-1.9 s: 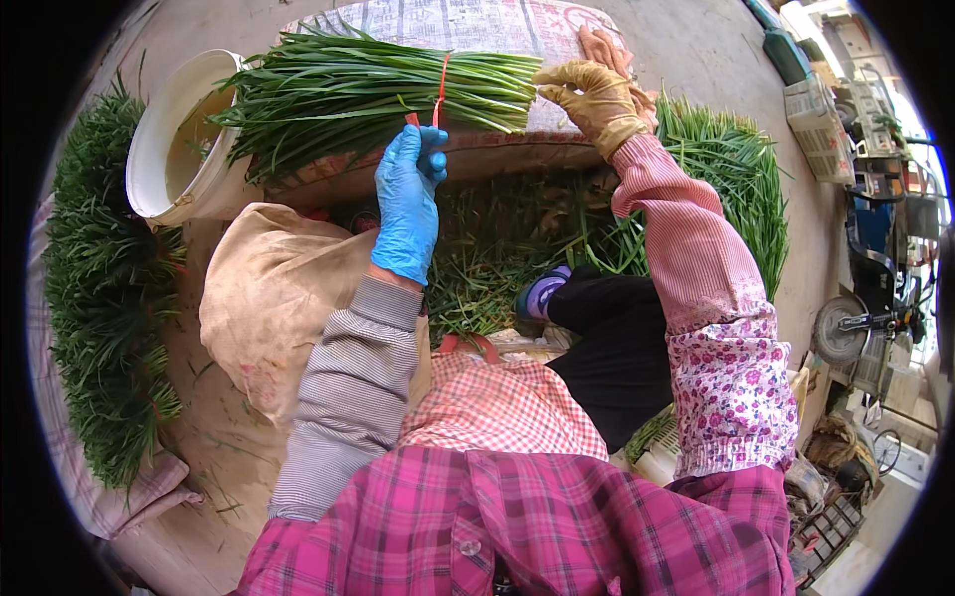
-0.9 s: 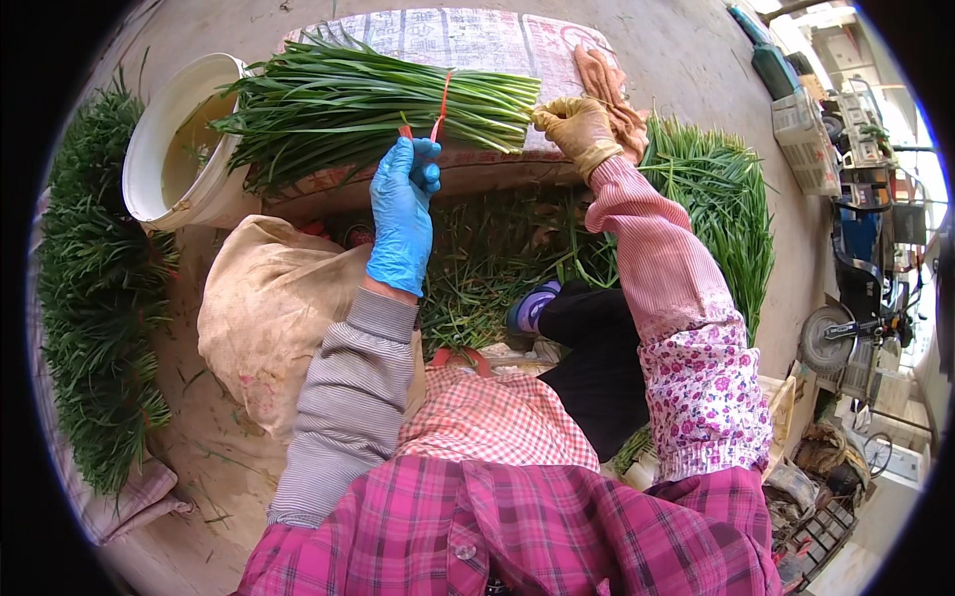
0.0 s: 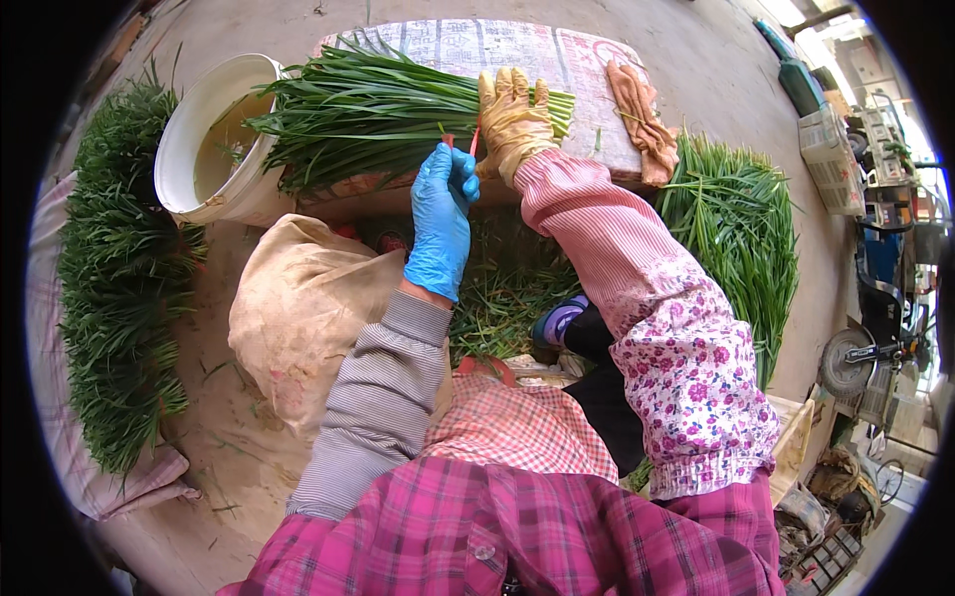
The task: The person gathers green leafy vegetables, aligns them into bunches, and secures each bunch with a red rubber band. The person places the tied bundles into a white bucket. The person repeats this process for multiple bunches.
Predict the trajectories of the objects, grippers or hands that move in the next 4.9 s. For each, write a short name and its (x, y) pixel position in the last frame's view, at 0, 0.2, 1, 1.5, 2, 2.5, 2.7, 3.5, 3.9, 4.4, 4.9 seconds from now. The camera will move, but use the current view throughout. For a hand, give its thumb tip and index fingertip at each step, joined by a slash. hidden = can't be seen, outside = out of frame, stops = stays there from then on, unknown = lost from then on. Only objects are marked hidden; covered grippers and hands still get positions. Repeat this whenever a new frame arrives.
bunch of green chives with red tie: (418, 109) (414, 118) (417, 130) (515, 151) (505, 187) (502, 202) (495, 216) (522, 235) (532, 248) (505, 239) (547, 185)
left hand: (443, 143)/(463, 156) (456, 145)/(467, 163) (439, 165)/(456, 163) (497, 239)/(492, 208) (444, 263)/(430, 232) (467, 282)/(460, 253) (460, 291)/(451, 253) (475, 320)/(490, 324) (494, 316)/(497, 321) (418, 264)/(396, 210) (515, 245)/(504, 200)
right hand: (482, 157)/(490, 71) (496, 134)/(489, 72) (461, 152)/(485, 89) (507, 241)/(526, 193) (505, 243)/(519, 214) (507, 244)/(511, 217) (515, 245)/(513, 223) (548, 261)/(529, 248) (549, 264)/(529, 251) (542, 263)/(522, 249) (497, 261)/(493, 225)

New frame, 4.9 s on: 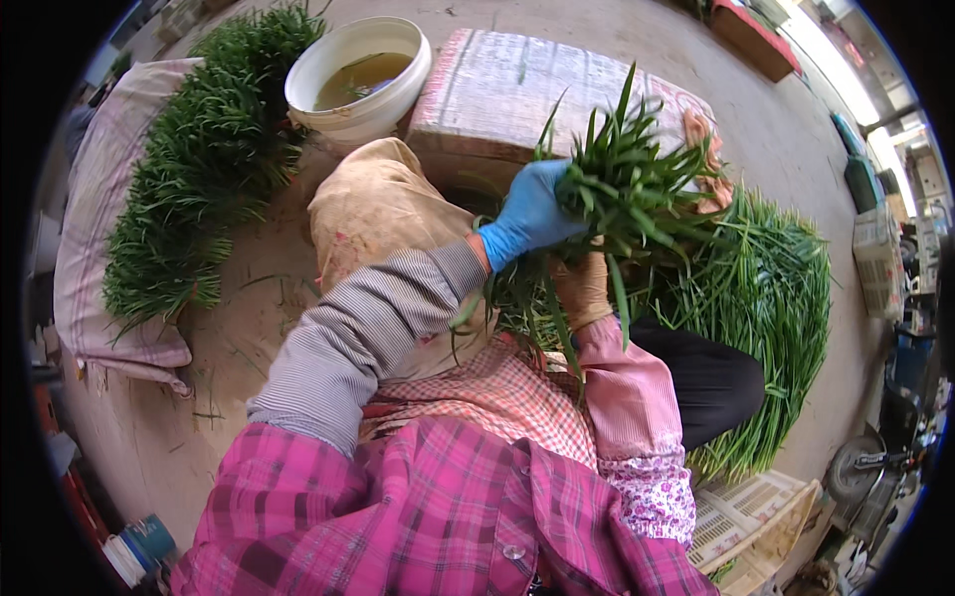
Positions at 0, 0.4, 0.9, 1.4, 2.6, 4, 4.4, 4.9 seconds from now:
bunch of green chives with red tie: (619, 194) (301, 4) (329, 36) (340, 46) (152, 331) (171, 280) stops
left hand: (588, 214)/(587, 176) outside (328, 23)/(318, 19) (339, 49)/(331, 37) (105, 329)/(107, 328) (367, 241)/(363, 231) (367, 239)/(367, 231) (348, 219)/(356, 220)
right hand: (567, 239)/(568, 213) (688, 254)/(719, 195) (736, 315)/(734, 297) (732, 309)/(728, 298) (760, 275)/(755, 294) (752, 298)/(741, 325) (643, 193)/(638, 213) (403, 171)/(392, 158)

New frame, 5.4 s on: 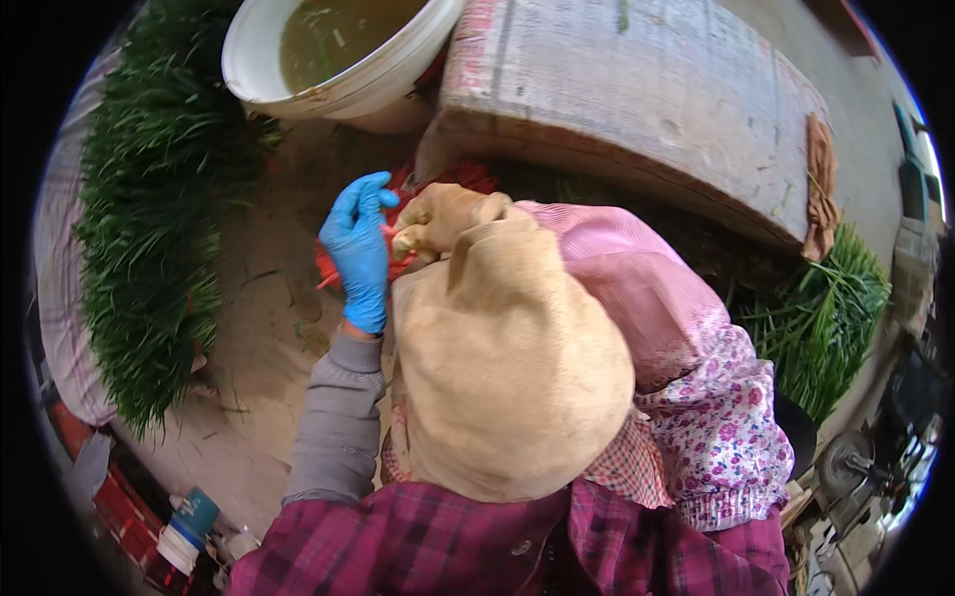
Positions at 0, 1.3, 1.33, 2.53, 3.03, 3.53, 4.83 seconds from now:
red plastic tie strip: (391, 231) (652, 89) stops
bunch of loose green chives: hidden hidden hidden (777, 390) (821, 403) (884, 396) (758, 232)
left hand: (371, 187)/(380, 176) (296, 245)/(301, 224) (291, 238)/(297, 217) (819, 326)/(834, 325) (780, 450)/(835, 461) (911, 395)/(929, 381) (698, 304)/(702, 275)
right hand: (399, 247)/(403, 246) (823, 185)/(832, 158) (836, 214)/(844, 186) (746, 430)/(763, 426) (788, 450)/(807, 443) (815, 458)/(837, 453) (825, 296)/(824, 246)

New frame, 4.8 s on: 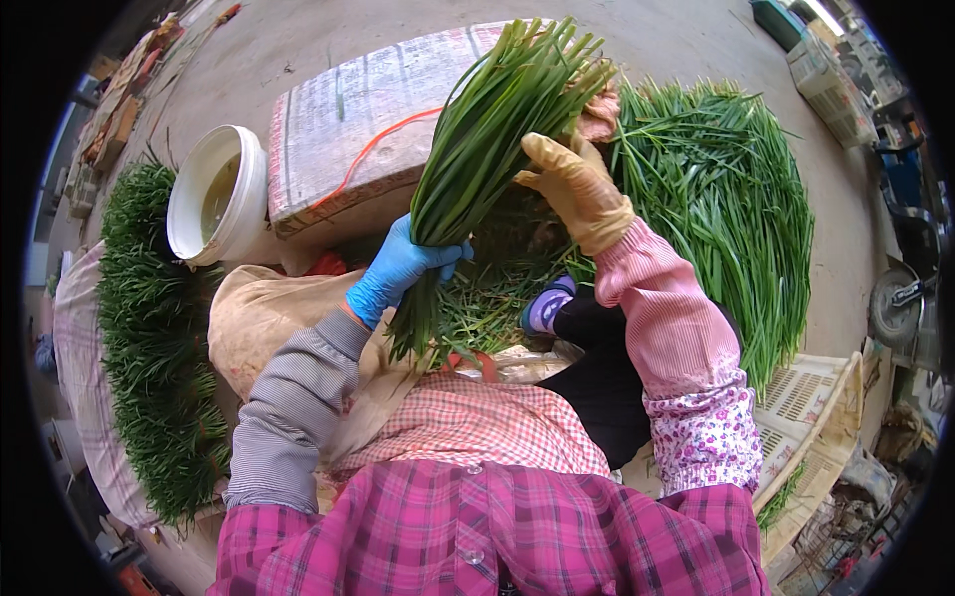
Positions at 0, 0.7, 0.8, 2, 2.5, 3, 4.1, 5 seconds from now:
bunch of loose green chives: (475, 161) (364, 188) (363, 190) (398, 196) (373, 192) (375, 196) (413, 214) (440, 220)
left hand: (462, 251)/(462, 229) (361, 262)/(358, 258) (361, 263)/(358, 259) (382, 268)/(375, 265) (367, 261)/(362, 268) (362, 273)/(363, 271) (386, 287)/(382, 271) (401, 293)/(398, 280)
right hand: (530, 138)/(527, 110) (586, 134)/(577, 123) (629, 121)/(617, 100) (514, 184)/(511, 163) (627, 134)/(596, 102) (577, 135)/(550, 161) (586, 142)/(568, 128) (572, 141)/(565, 108)

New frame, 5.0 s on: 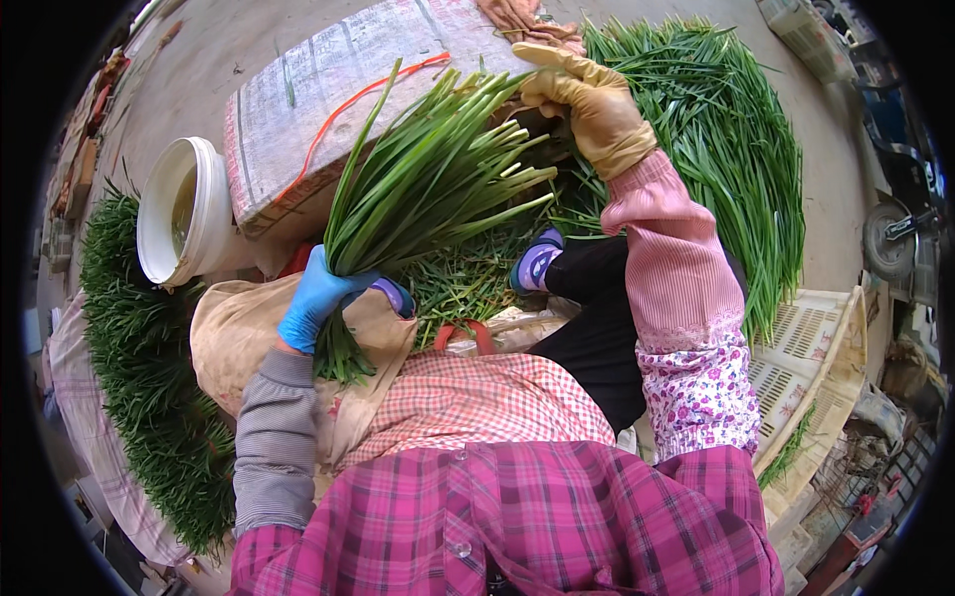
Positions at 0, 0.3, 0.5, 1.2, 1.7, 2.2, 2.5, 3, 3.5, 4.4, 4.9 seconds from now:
bunch of loose green chives: (406, 191) (370, 173) (374, 143) (400, 174) (376, 170) (381, 170) (381, 176) (390, 182) (385, 178) (352, 171) (368, 175)
left hand: (376, 273)/(371, 261) (363, 260)/(357, 256) (384, 232)/(368, 221) (394, 267)/(414, 243) (392, 252)/(383, 233) (392, 256)/(382, 240) (387, 259)/(377, 242) (385, 268)/(378, 243) (379, 259)/(371, 242) (361, 247)/(363, 240) (379, 249)/(386, 259)
right hand: (534, 85)/(522, 52) (653, 162)/(596, 122) (465, 250)/(442, 180) (419, 193)/(398, 174) (485, 92)/(480, 58) (502, 92)/(493, 61) (531, 67)/(524, 64) (557, 53)/(533, 61) (516, 81)/(505, 77) (552, 63)/(540, 34) (441, 128)/(442, 110)

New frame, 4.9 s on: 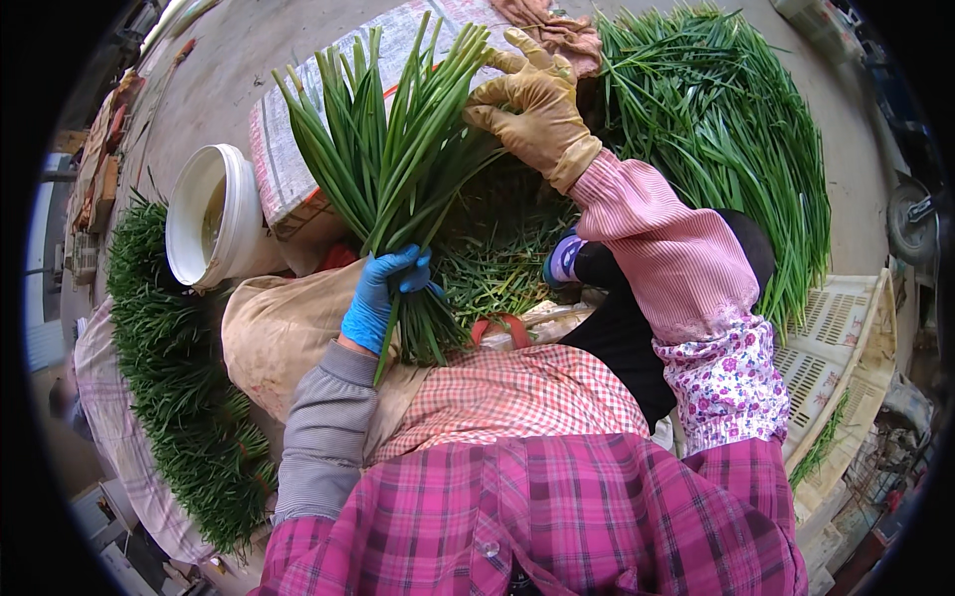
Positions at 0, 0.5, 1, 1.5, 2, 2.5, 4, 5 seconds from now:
bunch of loose green chives: (395, 171) (386, 177) (361, 170) (374, 165) (397, 152) (408, 158) (323, 187) (482, 192)
left hand: (410, 243)/(417, 253) (406, 239)/(415, 251) (390, 232)/(403, 238) (407, 239)/(411, 227) (419, 248)/(420, 230) (424, 260)/(419, 237) (375, 259)/(368, 230) (484, 280)/(496, 253)
right hand: (464, 120)/(464, 103) (461, 112)/(456, 77) (467, 272)/(466, 274) (505, 129)/(504, 109) outside (501, 41)/outside (590, 140)/(575, 41) (464, 54)/(448, 32)

